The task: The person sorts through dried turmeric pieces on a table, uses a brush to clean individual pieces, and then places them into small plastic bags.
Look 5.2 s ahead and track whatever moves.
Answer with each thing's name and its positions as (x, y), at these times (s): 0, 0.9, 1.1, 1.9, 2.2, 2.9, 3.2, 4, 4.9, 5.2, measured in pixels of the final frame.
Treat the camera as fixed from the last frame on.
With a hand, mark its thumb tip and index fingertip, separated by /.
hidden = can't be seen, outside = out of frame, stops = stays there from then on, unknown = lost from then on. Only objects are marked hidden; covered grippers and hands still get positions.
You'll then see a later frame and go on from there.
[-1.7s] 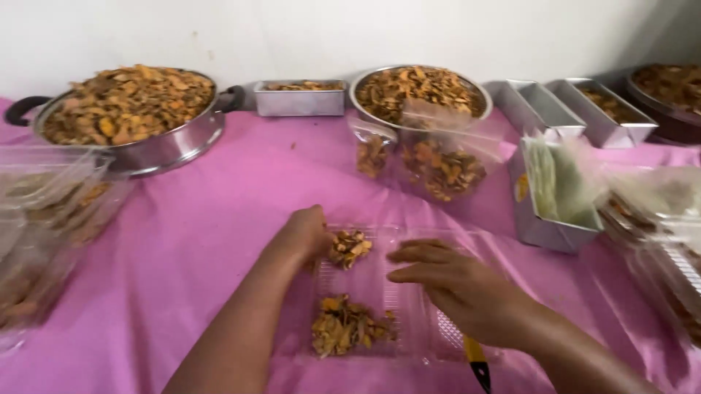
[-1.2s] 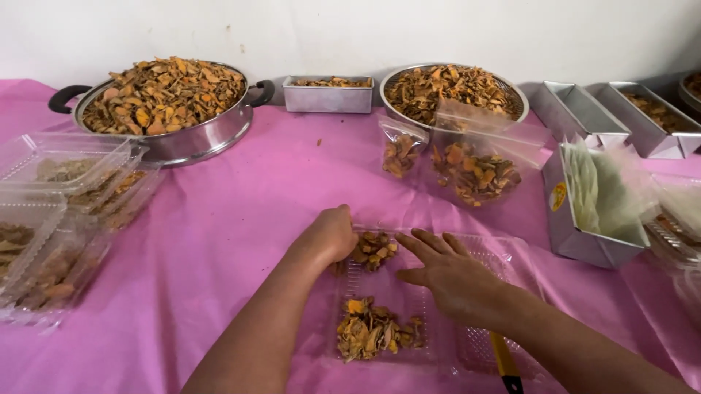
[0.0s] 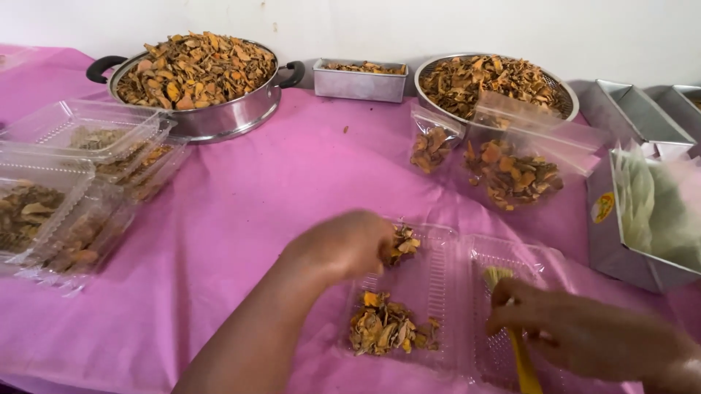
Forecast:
yellow-handled paintbrush: (515, 334) (550, 280) (562, 270) (615, 288) (605, 287) (609, 283) (608, 298) (595, 235) stops
brown dried turmeric slice: hidden hidden (417, 308) (423, 282) (431, 264) (435, 247) (440, 238) (450, 230) (428, 253) hidden
bright orange turmeric piece: hidden hidden hidden (399, 296) (399, 296) (399, 296) (399, 296) (399, 296) (399, 296) (412, 278)
left hand: (368, 261)/(383, 268) (390, 312)/(415, 328) (391, 299)/(426, 322) (420, 285)/(435, 288) (435, 271)/(446, 267) (441, 249)/(447, 236) (446, 238)/(445, 225) (453, 241)/(455, 219) (408, 263)/(410, 283) (391, 301)/(400, 300)
right hand: (531, 337)/(487, 344) (534, 300)/(514, 293) (545, 290)/(523, 274) (564, 279)/(546, 266) (554, 261)/(535, 258) (548, 252)/(532, 254) (541, 259)/(534, 260) (574, 218)/(574, 229) (575, 216)/(574, 219) (569, 216)/(567, 222)

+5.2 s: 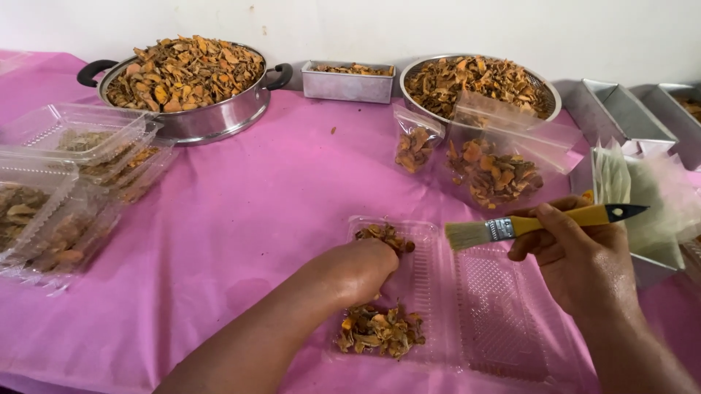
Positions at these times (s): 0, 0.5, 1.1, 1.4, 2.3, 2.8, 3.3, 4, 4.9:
yellow-handled paintbrush: (543, 222) (547, 224) (519, 246) (517, 237) (532, 233) (532, 232) (530, 237) (511, 259) (510, 265)
bright orange turmeric piece: (389, 273) (409, 250) (418, 233) (436, 238) (405, 246) (405, 246) hidden hidden hidden
large flat turmeric slice: hidden hidden hidden hidden hidden (412, 302) (404, 280) (416, 255) (430, 230)
left hand: (369, 296)/(377, 294) (400, 256)/(407, 262) (421, 234)/(428, 229) (431, 236)/(437, 232) (398, 361)/(397, 338) (409, 303)/(392, 316) (409, 267)/(417, 272) (419, 237)/(423, 240) (420, 230)/(433, 223)
right hand: (541, 210)/(539, 216) (546, 214)/(544, 220) (516, 235)/(510, 236) (525, 223)/(525, 233) (525, 221)/(524, 226) (525, 221)/(525, 225) (520, 230)/(518, 234) (497, 246)/(482, 245) (499, 254)/(489, 258)

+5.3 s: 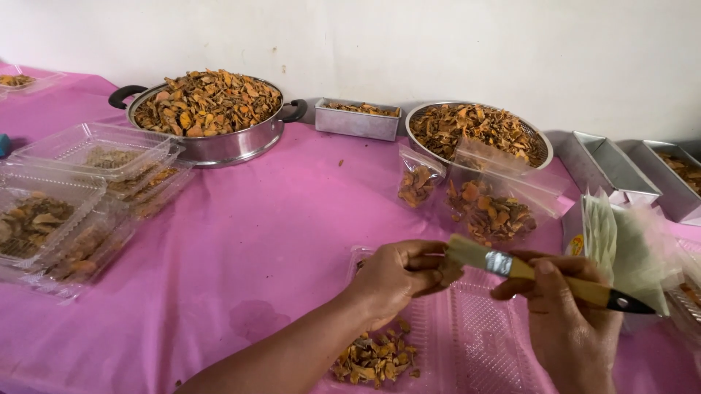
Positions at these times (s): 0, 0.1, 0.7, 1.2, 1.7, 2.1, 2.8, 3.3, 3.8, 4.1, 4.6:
yellow-handled paintbrush: (542, 276) (528, 298) (505, 287) (519, 295) (550, 290) (537, 299) (514, 299) (515, 305) (508, 317) (516, 310) (523, 292)
large flat turmeric slice: (451, 268) (439, 260) (456, 261) (475, 262) (454, 262) (432, 250) (403, 280) stops
left hand: (439, 280)/(446, 248) (434, 270)/(435, 238) (441, 289)/(478, 260) (455, 274)/(463, 243) (444, 264)/(456, 263) (424, 254)/(427, 259) (395, 271)/(387, 280) (386, 330)/(397, 340) (420, 262)/(426, 256) (423, 258)/(427, 250) (408, 282)/(413, 277)
right hand: (542, 271)/(531, 275) (527, 288)/(512, 289) (492, 289)/(479, 270) (493, 296)/(494, 277) (531, 293)/(519, 279) (516, 295)/(498, 289) (497, 291)/(486, 289) (496, 297)/(485, 293) (498, 310)/(473, 316) (507, 302)/(485, 305) (507, 279)/(495, 282)

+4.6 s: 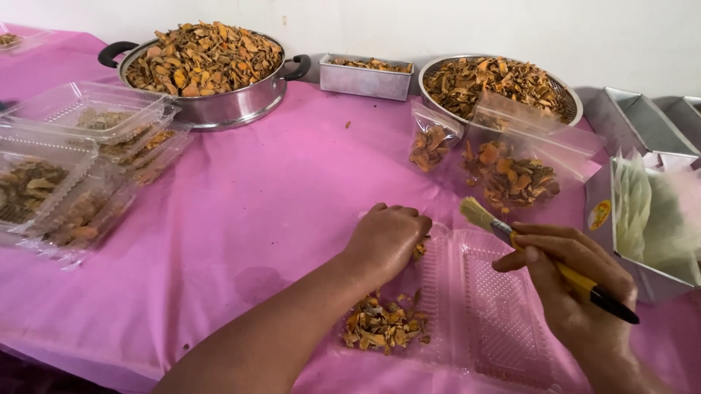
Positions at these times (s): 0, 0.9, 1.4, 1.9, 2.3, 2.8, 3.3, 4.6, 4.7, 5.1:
yellow-handled paintbrush: (543, 258) (553, 280) (539, 272) (531, 274) (531, 273) (531, 275) (548, 255) stops
small dried turmeric piece: hidden (433, 252) (407, 228) hidden hidden hidden hidden hidden hidden hidden
small dried turmeric piece: hidden hidden hidden hidden (424, 302) (421, 246) (415, 231) hidden hidden hidden
left hand: (415, 248)/(421, 242) (419, 249)/(422, 262) (405, 237)/(413, 234) (392, 324)/(399, 335) (389, 308)/(397, 321) (422, 247)/(432, 244) (410, 232)/(421, 230) (397, 319)/(399, 322) (405, 334)/(403, 328) (389, 321)/(390, 331)
right hand: (526, 244)/(512, 248) (538, 265)/(510, 274) (516, 260)/(507, 256) (511, 263)/(499, 258) (511, 262)/(501, 256) (526, 268)/(503, 264) (537, 242)/(513, 240) stops

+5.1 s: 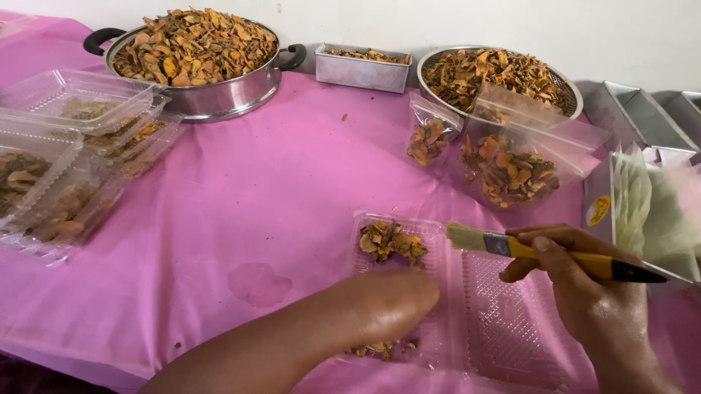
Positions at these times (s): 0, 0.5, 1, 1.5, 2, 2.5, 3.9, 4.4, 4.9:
yellow-handled paintbrush: (550, 253) (537, 258) (555, 245) (550, 247) (555, 247) (546, 248) (534, 251) (533, 267) (558, 260)
orange-brown turmeric piece: hidden (430, 240) (431, 209) (400, 228) hidden hidden hidden hidden hidden
left hand: (389, 317)/(390, 327) (429, 256)/(437, 248) (427, 219)/(430, 211) (392, 228)/(404, 228) (375, 246)/(401, 246) (390, 326)/(391, 339) (424, 247)/(433, 236) (421, 244)/(431, 234) (429, 244)/(436, 214)
right hand: (537, 236)/(515, 232) (535, 251)/(511, 245) (557, 242)/(534, 240) (548, 235)/(526, 232) (551, 234)/(531, 231) (543, 238)/(523, 233) (537, 244)/(514, 240) (519, 252)/(502, 256) (542, 249)/(516, 246)

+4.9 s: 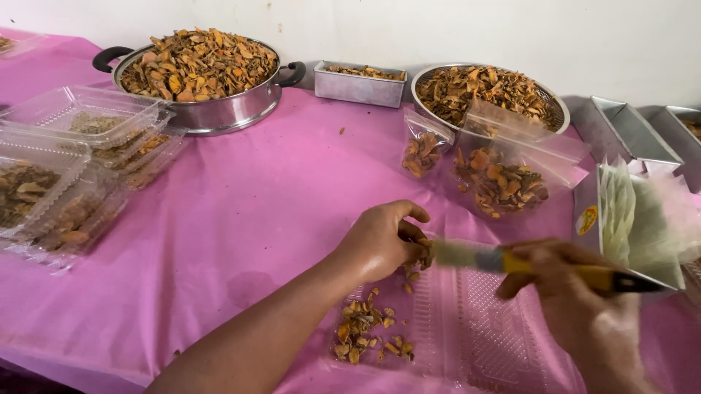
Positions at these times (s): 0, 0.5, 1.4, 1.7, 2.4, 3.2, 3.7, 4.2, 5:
yellow-handled paintbrush: (544, 267) (539, 265) (550, 260) (551, 260) (534, 264) (508, 270) (514, 271) (473, 271) (496, 259)
pinch of dried turmeric bits: (425, 251) (426, 233) (412, 239) hidden hidden hidden hidden hidden hidden
left hand: (422, 253)/(429, 224) (430, 240)/(428, 215) (417, 239)/(425, 249) (409, 258)/(439, 247) (386, 351)/(383, 333) (379, 372)/(398, 373) (380, 382)/(408, 364) (389, 378)/(406, 381) (395, 329)/(392, 336)
right hand: (528, 257)/(505, 255) (534, 263)/(509, 255) (542, 245)/(518, 245) (545, 247)/(522, 243) (521, 245)/(503, 244) (491, 260)/(481, 281) (493, 269)/(484, 261) (490, 305)/(438, 277) (505, 286)/(467, 255)

